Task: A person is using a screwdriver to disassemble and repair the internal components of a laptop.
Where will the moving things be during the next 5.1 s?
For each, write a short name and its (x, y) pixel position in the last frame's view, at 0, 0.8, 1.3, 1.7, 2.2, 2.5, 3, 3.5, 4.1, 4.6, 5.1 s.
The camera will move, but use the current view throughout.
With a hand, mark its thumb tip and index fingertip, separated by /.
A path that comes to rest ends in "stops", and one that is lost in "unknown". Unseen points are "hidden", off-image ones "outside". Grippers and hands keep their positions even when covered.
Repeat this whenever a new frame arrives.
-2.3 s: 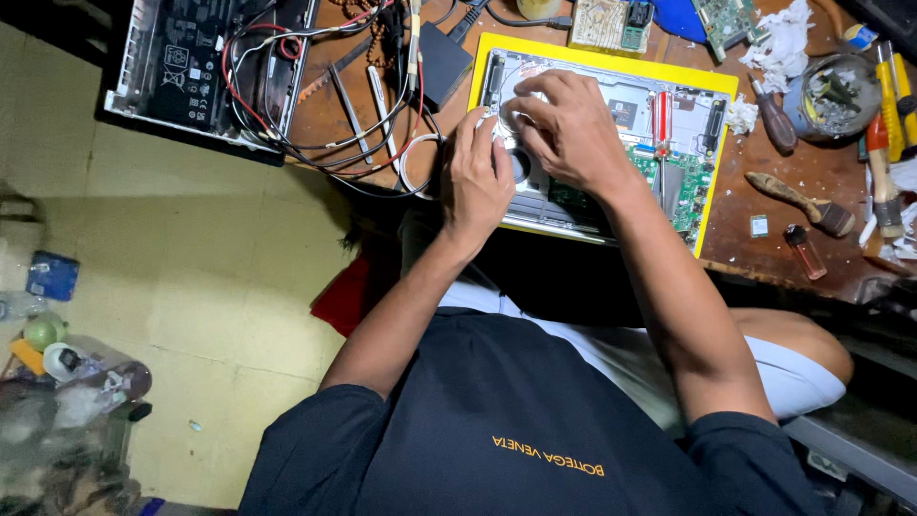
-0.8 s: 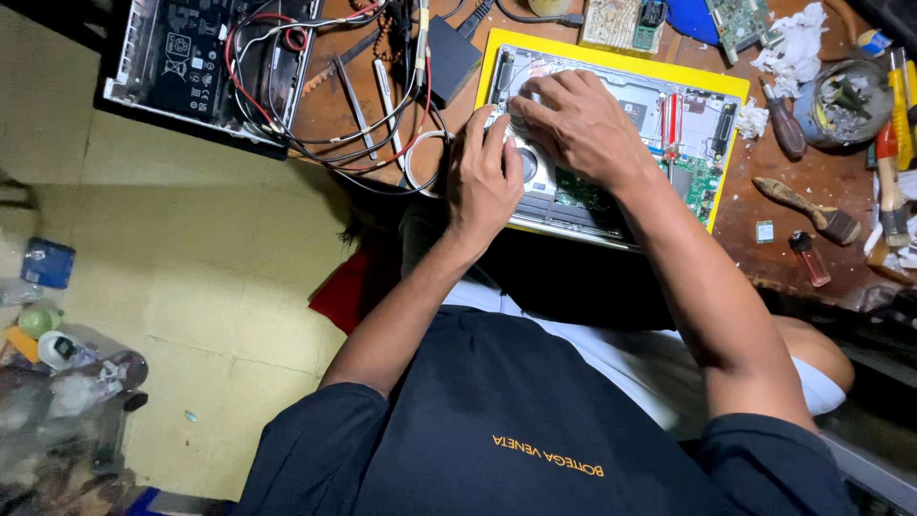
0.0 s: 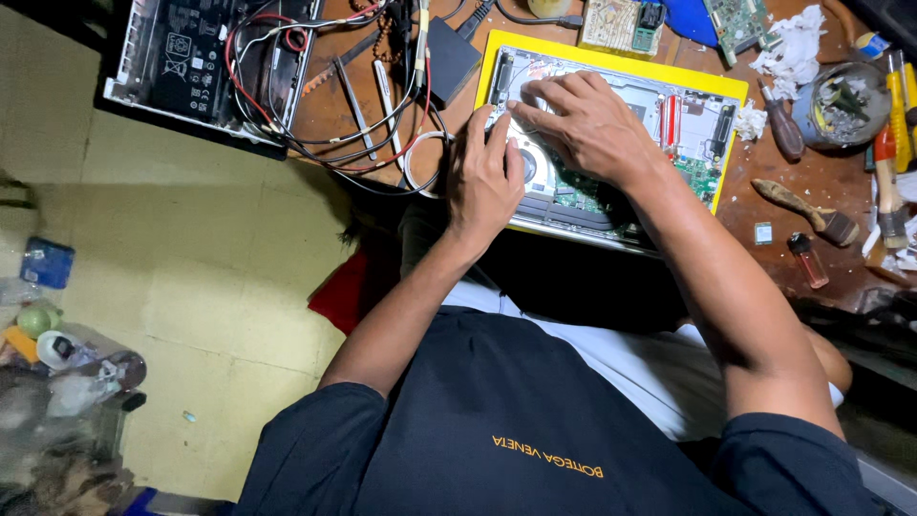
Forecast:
left hand: (509, 140)/(507, 116) (514, 142)/(508, 115) (516, 141)/(506, 110) (516, 141)/(506, 110) (515, 141)/(506, 114) (510, 144)/(507, 117) (479, 131)/(494, 107) (480, 132)/(502, 105) (486, 138)/(507, 113) (480, 125)/(504, 114) (473, 125)/(503, 115)
right hand: (540, 130)/(511, 106) (533, 129)/(513, 104) (544, 133)/(511, 104) (537, 128)/(511, 101) (541, 132)/(513, 104) (538, 132)/(513, 110) (514, 143)/(525, 135) (535, 125)/(526, 111) (542, 136)/(545, 133) (541, 127)/(542, 122) (529, 135)/(530, 138)

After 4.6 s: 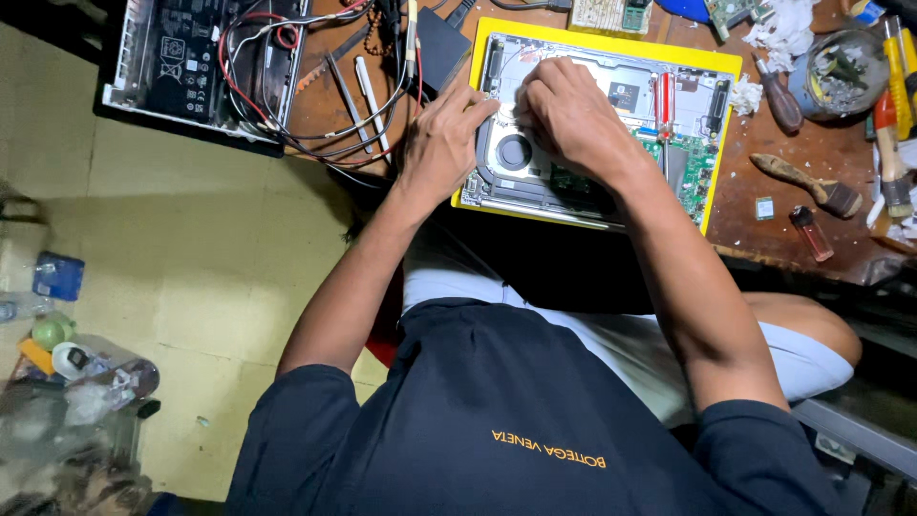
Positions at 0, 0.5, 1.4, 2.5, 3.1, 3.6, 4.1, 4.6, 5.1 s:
left hand: (470, 114)/(493, 102) (464, 115)/(492, 103) (460, 113)/(489, 102) (453, 124)/(487, 117) (451, 127)/(475, 129) (454, 124)/(487, 122) (453, 129)/(486, 122) (457, 124)/(488, 111) (452, 126)/(491, 109)
right hand: (531, 113)/(532, 108) (519, 122)/(519, 124) (497, 116)/(495, 112) (506, 115)/(508, 110) (511, 116)/(505, 109) (504, 106)/(503, 110) (526, 110)/(509, 115) (508, 118)/(503, 118) (523, 130)/(499, 120)

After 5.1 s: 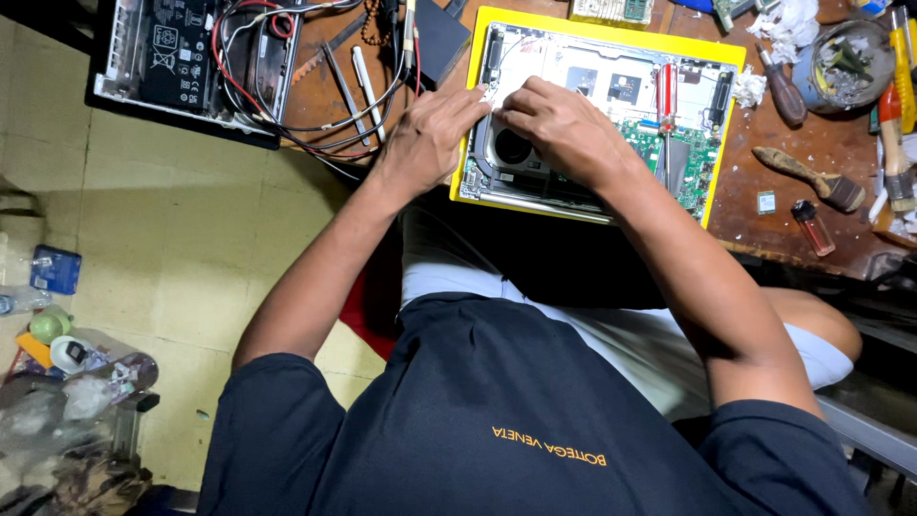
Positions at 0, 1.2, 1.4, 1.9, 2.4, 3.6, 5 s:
left hand: (450, 117)/(490, 100) (460, 113)/(490, 105) (458, 112)/(487, 107) (460, 112)/(488, 107) (458, 114)/(490, 105) (456, 121)/(491, 105) (502, 158)/(524, 129)
right hand: (523, 122)/(498, 111) (511, 110)/(511, 104) (513, 103)/(517, 112) (511, 108)/(509, 108) (505, 99)/(503, 105) (513, 101)/(509, 104) (660, 167)/(678, 177)

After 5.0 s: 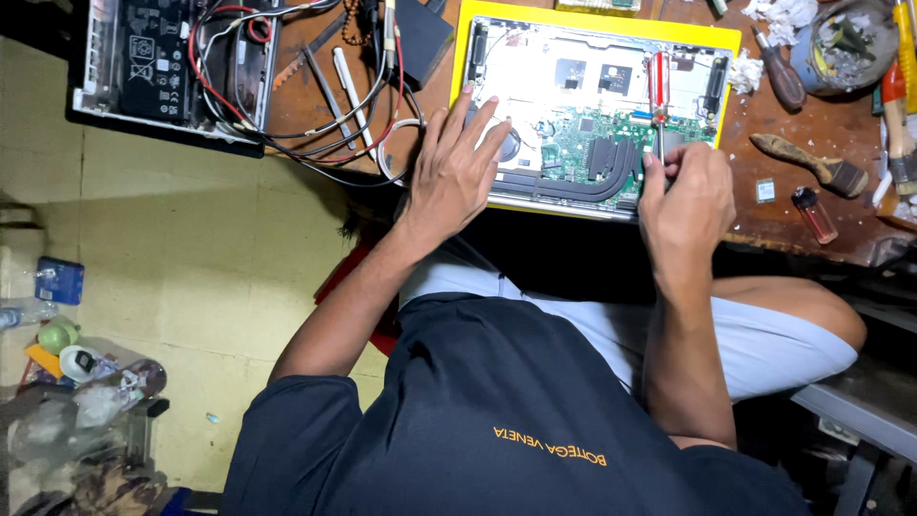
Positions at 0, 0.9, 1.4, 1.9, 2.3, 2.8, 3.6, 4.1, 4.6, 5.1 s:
red-handled screwdriver: (661, 119) (699, 84) (687, 102) (686, 104) (691, 103) (693, 106) (698, 110) (684, 131) (698, 132) (730, 108)
left hand: (489, 156)/(510, 125) (599, 173)/(598, 132) (573, 143)/(570, 116) (567, 142)/(562, 118) (569, 144)/(560, 124) (560, 141)/(562, 131) (567, 144)/(563, 143) (577, 148)/(568, 132) (574, 146)/(573, 135) (567, 146)/(573, 147)
right hand: (652, 159)/(671, 168) (664, 98)/(674, 106) (648, 103)/(655, 103) (645, 105)/(651, 104) (648, 107)/(655, 103) (654, 106)/(660, 103) (654, 112)/(659, 109) (655, 126)/(655, 124) (659, 126)/(662, 127) (663, 110)/(670, 116)

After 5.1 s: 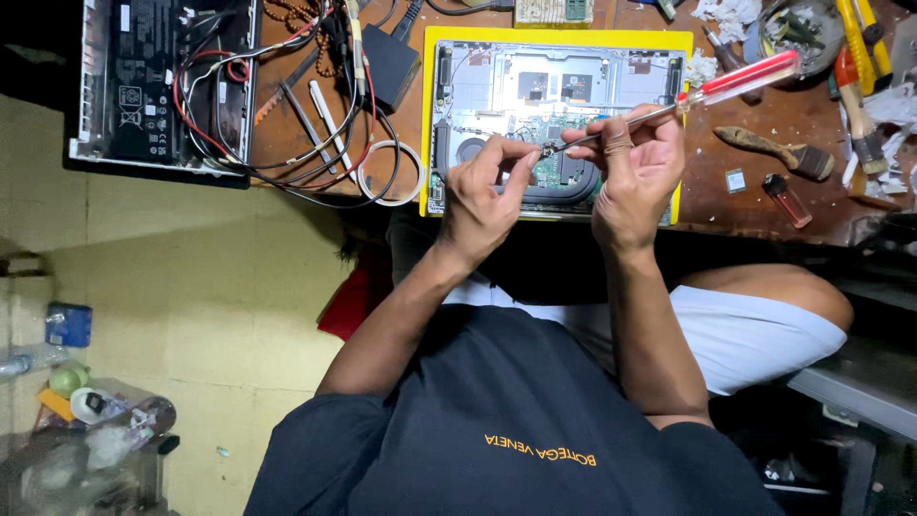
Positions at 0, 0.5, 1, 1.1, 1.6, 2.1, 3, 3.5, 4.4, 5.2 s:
red-handled screwdriver: (675, 106) (666, 115) (672, 123) (669, 123) (673, 124) (674, 132) (665, 128) (585, 71) (477, 56) (466, 74)
left hand: (530, 155)/(535, 155) (523, 141)/(532, 134) (508, 128)/(513, 123) (505, 127)/(515, 121) (502, 124)/(511, 121) (504, 129)/(509, 127) (499, 129)/(511, 123) (443, 158)/(437, 133) (454, 157)/(456, 133) (448, 162)/(437, 113)
right hand: (614, 114)/(622, 118) (612, 114)/(619, 116) (624, 114)/(626, 117) (618, 115)/(621, 117) (631, 115)/(635, 116) (617, 120)/(624, 123) (612, 117)/(618, 121) (536, 86)/(541, 85) (454, 83)/(458, 45) (452, 83)/(436, 76)

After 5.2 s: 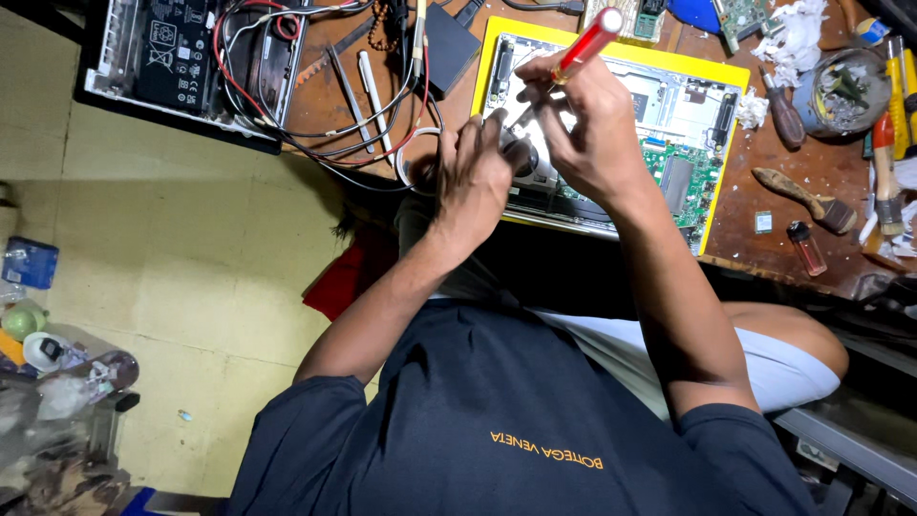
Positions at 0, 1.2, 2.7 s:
left hand: (495, 161)/(495, 110) (514, 156)/(514, 154) (508, 153)/(511, 152)
right hand: (538, 87)/(523, 77) (556, 61)/(594, 22) (516, 91)/(571, 40)

